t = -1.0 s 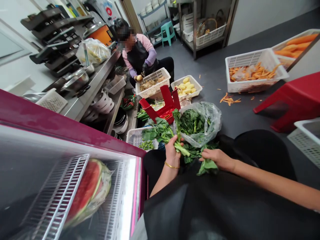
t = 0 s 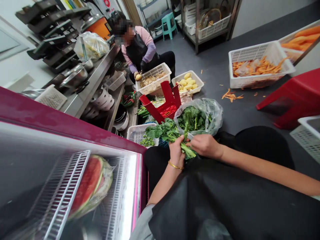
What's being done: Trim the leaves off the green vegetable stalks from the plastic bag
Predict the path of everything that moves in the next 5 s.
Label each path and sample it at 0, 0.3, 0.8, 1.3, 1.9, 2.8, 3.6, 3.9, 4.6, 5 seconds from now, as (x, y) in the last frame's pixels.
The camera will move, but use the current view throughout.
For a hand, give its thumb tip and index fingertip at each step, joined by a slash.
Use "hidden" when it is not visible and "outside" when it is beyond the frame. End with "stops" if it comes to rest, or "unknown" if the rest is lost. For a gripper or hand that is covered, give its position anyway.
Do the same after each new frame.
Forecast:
bunch of leafy green stalks: (174, 137) (188, 136) (175, 132) (178, 133) (174, 140) (198, 128) (176, 131) (173, 131) (183, 133) (170, 132)
left hand: (183, 134)/(182, 137) (191, 140)/(193, 141) (186, 136)/(187, 137) (187, 138)/(187, 140) (179, 138)/(180, 140) (203, 134)/(202, 139) (186, 139)/(186, 140) (184, 135)/(186, 139) (187, 138)/(188, 140) (179, 133)/(180, 136)
right hand: (190, 141)/(196, 144) (200, 132)/(197, 131) (198, 150)/(199, 149) (192, 125)/(195, 128) (152, 127)/(156, 121) (225, 140)/(223, 140) (180, 128)/(186, 130) (188, 139)/(189, 143) (194, 124)/(191, 131) (197, 151)/(199, 152)

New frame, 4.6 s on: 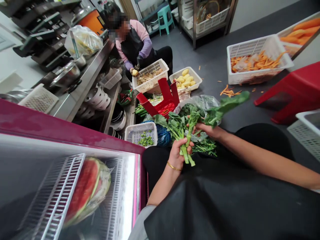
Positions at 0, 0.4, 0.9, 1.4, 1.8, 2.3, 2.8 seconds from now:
bunch of leafy green stalks: (182, 133) (169, 132) (171, 134) (178, 133) (181, 133) (186, 134) (185, 133)
left hand: (186, 138)/(187, 140) (178, 133)/(180, 135) (177, 135)/(179, 138) (187, 137)/(187, 139) (188, 137)/(189, 138) (192, 141)/(194, 142) (193, 140)/(193, 142)
right hand: (193, 123)/(190, 130) (197, 151)/(199, 152) (189, 156)/(191, 155) (193, 134)/(195, 137) (190, 131)/(191, 132) (192, 124)/(193, 130) (197, 124)/(198, 131)

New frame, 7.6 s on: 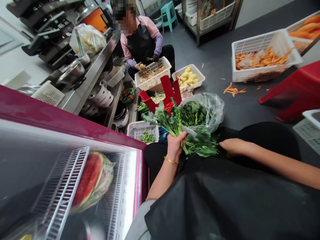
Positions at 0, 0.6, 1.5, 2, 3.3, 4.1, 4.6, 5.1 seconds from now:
bunch of leafy green stalks: (171, 125) (175, 125) (175, 129) (179, 129) (179, 128) (188, 127) (198, 118) (190, 120)
left hand: (186, 132)/(182, 135) (189, 133)/(185, 132) (184, 132)/(186, 134) (189, 133)/(189, 135) (192, 139)/(192, 140) (188, 132)/(189, 141) (204, 128)/(200, 131) unknown
right hand: (209, 143)/(214, 144) (191, 126)/(199, 132) (197, 152)/(204, 152) (200, 141)/(201, 142) (193, 121)/(201, 129) (199, 124)/(198, 126) (206, 121)/(205, 127) (272, 106)/(256, 108)

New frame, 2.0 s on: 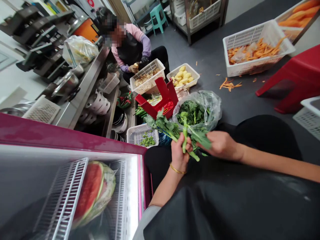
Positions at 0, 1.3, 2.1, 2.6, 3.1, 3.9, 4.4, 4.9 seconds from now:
bunch of leafy green stalks: (176, 132) (175, 132) (184, 129) (193, 119) (186, 123) (174, 128) (167, 128) (176, 130)
left hand: (186, 136)/(186, 138) (189, 142)/(190, 143) (185, 134)/(187, 144) (200, 130)/(197, 132) unknown
right hand: (197, 142)/(199, 144) (188, 123)/(197, 130) (195, 126)/(194, 128) (201, 123)/(202, 127) (265, 101)/(250, 105) (186, 136)/(184, 135) (185, 138)/(189, 135) unknown

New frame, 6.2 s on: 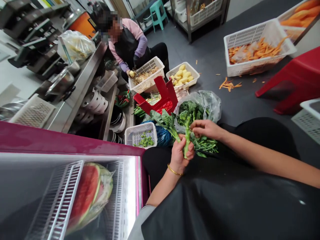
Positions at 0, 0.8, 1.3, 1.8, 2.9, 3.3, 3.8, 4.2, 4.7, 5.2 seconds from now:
bunch of leafy green stalks: (179, 128) (191, 119) (170, 126) (185, 127) (186, 133) (185, 135) (204, 132) hidden hidden hidden
clear plastic bag of greens: (199, 109) (199, 109) (199, 109) (199, 109) (199, 109) (199, 109) (199, 109) (199, 109) (191, 100) (186, 98)
left hand: (186, 138)/(186, 141) (192, 125)/(196, 136) (175, 130)/(180, 136) (181, 135)/(188, 144) (185, 135)/(189, 140) (184, 134)/(185, 136) (199, 136)/(201, 142) (181, 120)/(174, 114) (171, 111)/(171, 114) (169, 110)/(169, 113)

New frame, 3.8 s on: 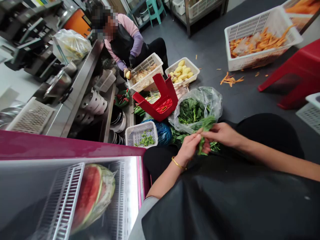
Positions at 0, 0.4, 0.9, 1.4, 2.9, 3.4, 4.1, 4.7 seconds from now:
bunch of leafy green stalks: hidden hidden hidden hidden (176, 134) (167, 133) (177, 137) (171, 136)
clear plastic bag of greens: (197, 109) (197, 109) (192, 100) (188, 98) (202, 107) stops
left hand: (200, 136)/(202, 141) (181, 118)/(174, 113) (171, 109)/(171, 112) (168, 109)/(169, 112) (200, 147)/(195, 144) (189, 146)/(184, 143) (186, 148)/(187, 144) (189, 153)/(186, 141)

